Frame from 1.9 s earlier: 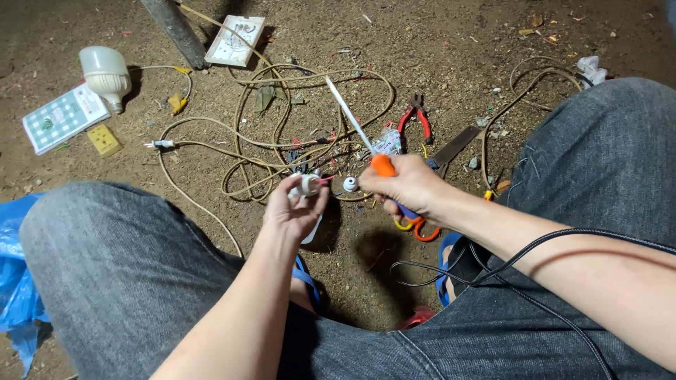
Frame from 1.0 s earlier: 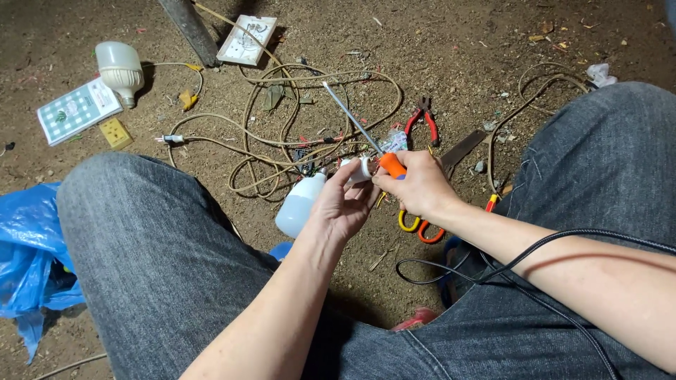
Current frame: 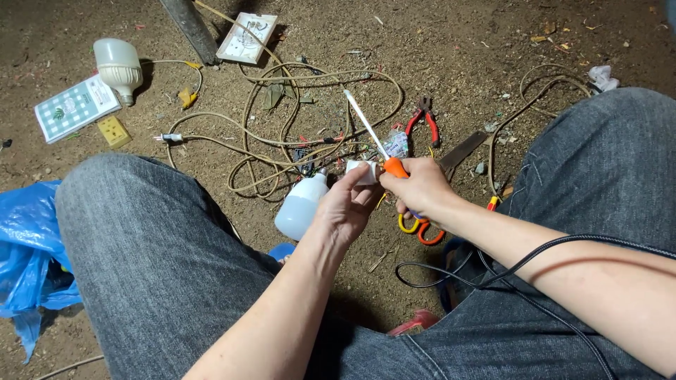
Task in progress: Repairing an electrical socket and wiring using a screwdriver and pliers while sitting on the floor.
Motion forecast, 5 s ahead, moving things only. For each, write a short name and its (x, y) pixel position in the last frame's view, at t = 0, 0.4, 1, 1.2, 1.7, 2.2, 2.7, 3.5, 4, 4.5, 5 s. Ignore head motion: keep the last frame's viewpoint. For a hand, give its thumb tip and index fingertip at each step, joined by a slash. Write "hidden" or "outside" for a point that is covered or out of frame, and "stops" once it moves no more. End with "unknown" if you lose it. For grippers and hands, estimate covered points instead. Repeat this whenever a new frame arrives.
orange and blue screwdriver: (393, 166) (406, 195) (399, 176) (396, 175) (394, 174) (388, 173) (408, 199) (395, 193) (407, 198) (378, 184) (370, 213)
white lamp socket with red wires: (362, 173) (371, 177) (365, 190) (362, 192) (364, 189) (361, 193) (365, 185) (360, 192) (367, 189) (318, 182) (302, 195)
left hand: (368, 166)/(361, 171) (372, 174)/(363, 171) (369, 179)/(359, 169) (361, 169)/(358, 172) (360, 185)/(349, 188) (361, 183)/(352, 190) (363, 183)/(360, 164) (356, 177)/(363, 175) (365, 175)/(368, 162) (302, 162)/(312, 176) (282, 181)/(299, 193)
right hand: (386, 180)/(390, 184) (387, 185)/(391, 191) (388, 189)/(392, 190) (384, 190)/(390, 192) (385, 195)/(389, 195) (386, 187)/(390, 193) (385, 195)/(391, 196) (379, 199)/(383, 198) (387, 190)/(391, 192) (370, 196)/(373, 203) (370, 226)/(373, 244)

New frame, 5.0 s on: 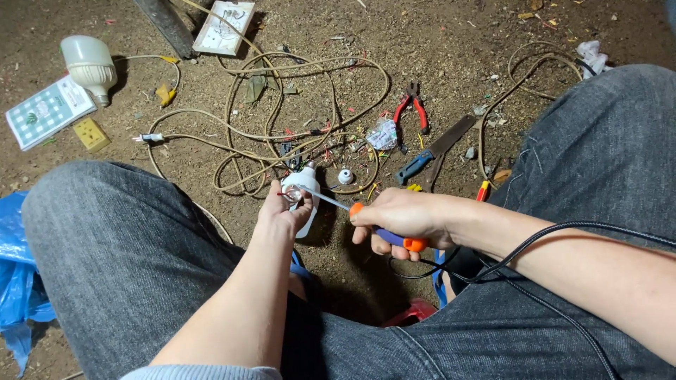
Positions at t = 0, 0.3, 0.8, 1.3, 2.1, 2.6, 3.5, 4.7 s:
orange and blue screwdriver: (358, 212) (358, 213) (359, 214) (358, 214) (356, 217) (362, 215) (357, 209) (366, 224)
left hand: (271, 178)/(289, 190) (277, 178)/(294, 187) (276, 177)/(294, 188) (276, 180)/(293, 191) (276, 181)/(293, 191) (276, 181)/(293, 189) (277, 179)/(289, 185) (282, 191)/(290, 198)
right hand: (358, 226)/(362, 244) (360, 231)/(364, 246) (361, 231)/(364, 246) (360, 231)/(362, 246) (359, 234)/(361, 249) (367, 225)/(378, 226) (354, 199)/(374, 211) (371, 234)/(380, 234)

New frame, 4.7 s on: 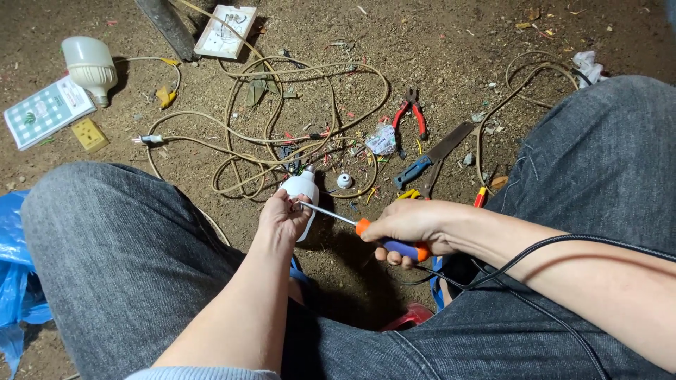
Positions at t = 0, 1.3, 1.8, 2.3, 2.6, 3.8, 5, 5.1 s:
orange and blue screwdriver: (364, 227) (367, 243) (370, 246) (370, 243) (372, 246) (370, 242) (371, 230) (373, 227)
right hand: (370, 237)/(378, 236) (365, 231)/(376, 251) (371, 238)/(375, 258) (370, 246)/(379, 252) (372, 240)/(378, 253) (360, 223)/(379, 247) (383, 227)/(385, 247) (379, 235)/(388, 244)

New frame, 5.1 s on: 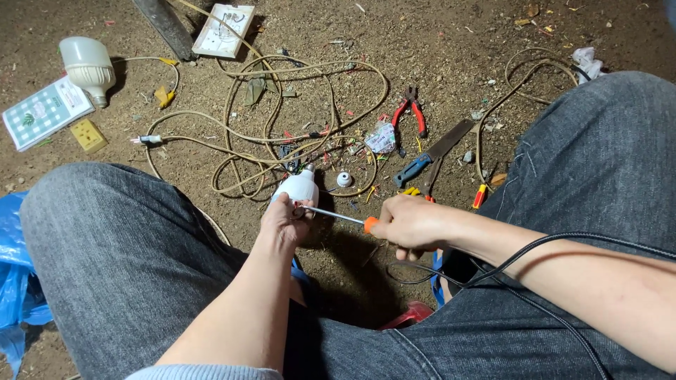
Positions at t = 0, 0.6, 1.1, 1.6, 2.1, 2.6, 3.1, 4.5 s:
orange and blue screwdriver: (372, 225) (376, 224) (375, 222) (378, 221) (377, 221) (376, 224) (375, 228) (378, 239)
right hand: (378, 233)/(387, 242) (382, 234)/(388, 224) (380, 235)/(387, 224) (385, 231)/(386, 215) (384, 230)/(384, 214) (381, 232)/(383, 221) (375, 232)/(385, 223) (376, 242)/(385, 247)

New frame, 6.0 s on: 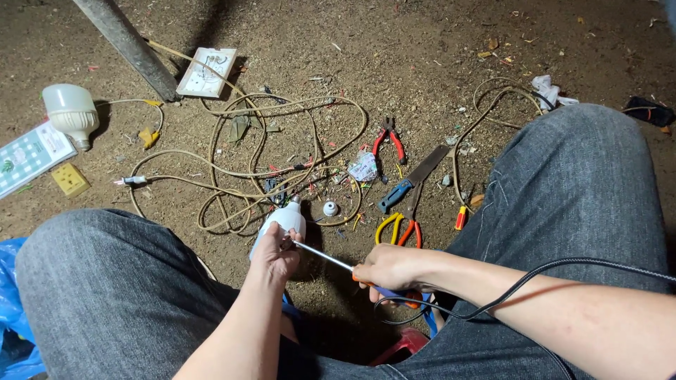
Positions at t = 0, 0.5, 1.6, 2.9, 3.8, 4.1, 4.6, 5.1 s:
orange and blue screwdriver: (360, 273) (359, 265) (373, 211) (364, 205) (362, 205) (362, 204) (365, 204) (368, 205)
white lamp socket with red wires: (285, 242) (283, 235) (327, 214) (330, 199) stops
left hand: (269, 223)/(279, 232) (263, 217)/(277, 227) (315, 195)/(329, 205) (322, 184)/(349, 191) (317, 182)/(347, 187) (322, 183)/(348, 188) (328, 185)/(346, 192) (328, 183)/(348, 192)
right hand: (361, 271)/(370, 292) (356, 279)/(366, 275) (352, 217)/(362, 223) (341, 196)/(358, 213) (340, 204)/(352, 210) (340, 208)/(352, 214) (340, 202)/(355, 210) (342, 206)/(359, 212)

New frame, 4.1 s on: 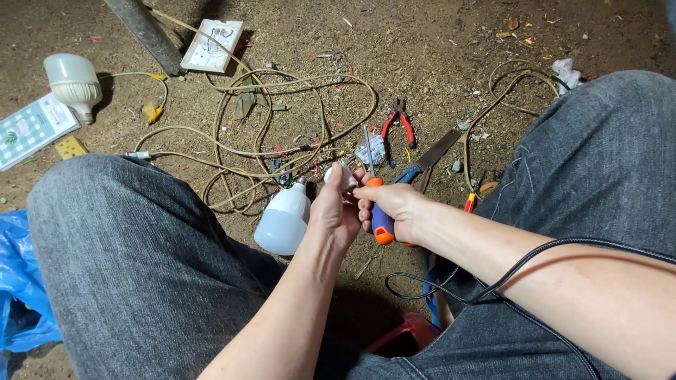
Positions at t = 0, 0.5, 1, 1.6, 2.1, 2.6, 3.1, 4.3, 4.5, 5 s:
orange and blue screwdriver: (375, 186) (378, 186) (381, 187) (379, 185) (372, 188) (369, 178) (371, 171) (371, 173) stops
left hand: (332, 162)/(360, 169) (339, 165)/(358, 173) (340, 162)/(360, 173) (341, 170)/(355, 184) (333, 168)/(350, 179) (313, 159)/(343, 165) (309, 160)/(350, 160) (316, 163)/(352, 165) (312, 165)/(348, 170) (314, 162)/(349, 170)

